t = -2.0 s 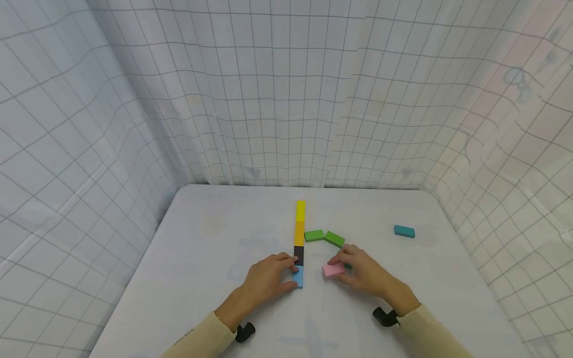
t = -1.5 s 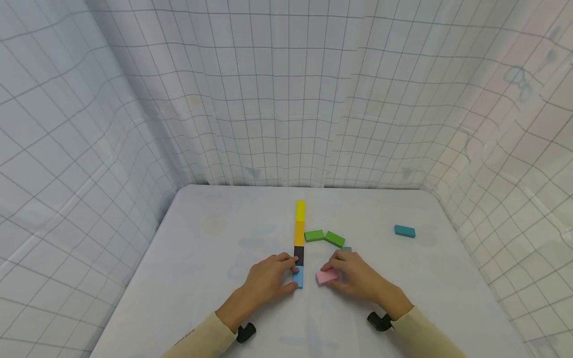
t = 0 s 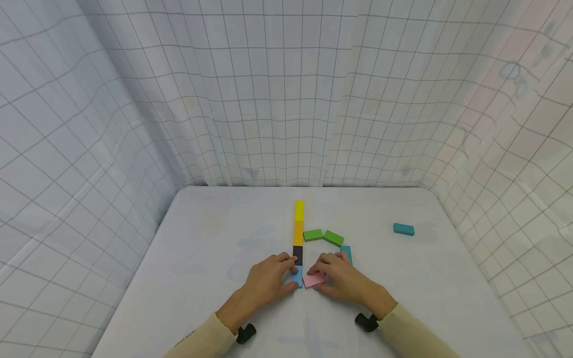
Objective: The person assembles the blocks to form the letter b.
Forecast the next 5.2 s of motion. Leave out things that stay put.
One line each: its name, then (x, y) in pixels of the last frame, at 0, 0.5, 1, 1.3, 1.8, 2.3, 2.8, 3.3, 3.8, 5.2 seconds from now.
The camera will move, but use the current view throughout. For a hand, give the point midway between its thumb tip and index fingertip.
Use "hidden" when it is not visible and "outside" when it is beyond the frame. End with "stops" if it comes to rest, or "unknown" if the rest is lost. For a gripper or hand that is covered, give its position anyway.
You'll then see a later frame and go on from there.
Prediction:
teal block: (404, 230) (404, 230) (404, 230) (404, 230) (404, 230) (404, 230) (404, 230) (404, 230) (404, 229) (389, 236)
right hand: (302, 283) (302, 283) (302, 283) (302, 283) (301, 283) (307, 276) (328, 255) (367, 232) (387, 228) (375, 238)

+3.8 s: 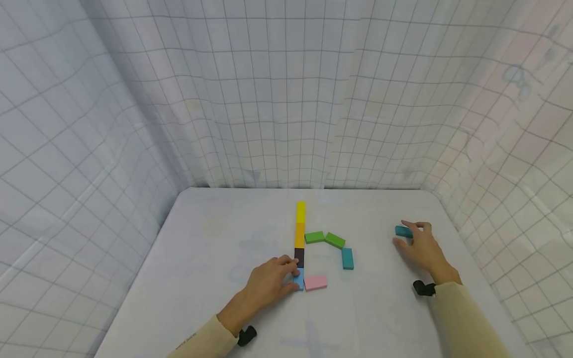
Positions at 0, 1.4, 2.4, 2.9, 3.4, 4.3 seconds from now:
teal block: (406, 232) (390, 239) (379, 244) (370, 246) (362, 250) (352, 259)
right hand: (389, 230) (376, 240) (364, 244) (356, 247) (347, 251) (337, 262)

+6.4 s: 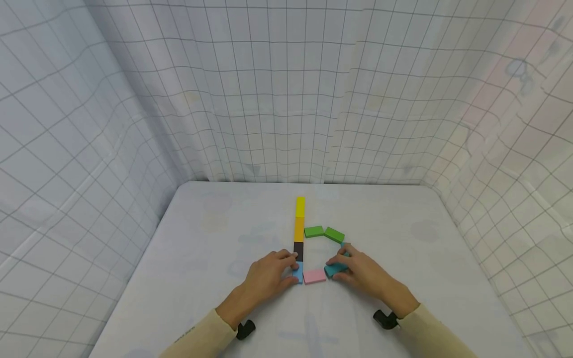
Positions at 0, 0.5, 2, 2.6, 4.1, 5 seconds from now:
right hand: (321, 271) (321, 273) (312, 277) (315, 276) (337, 253) (337, 254)

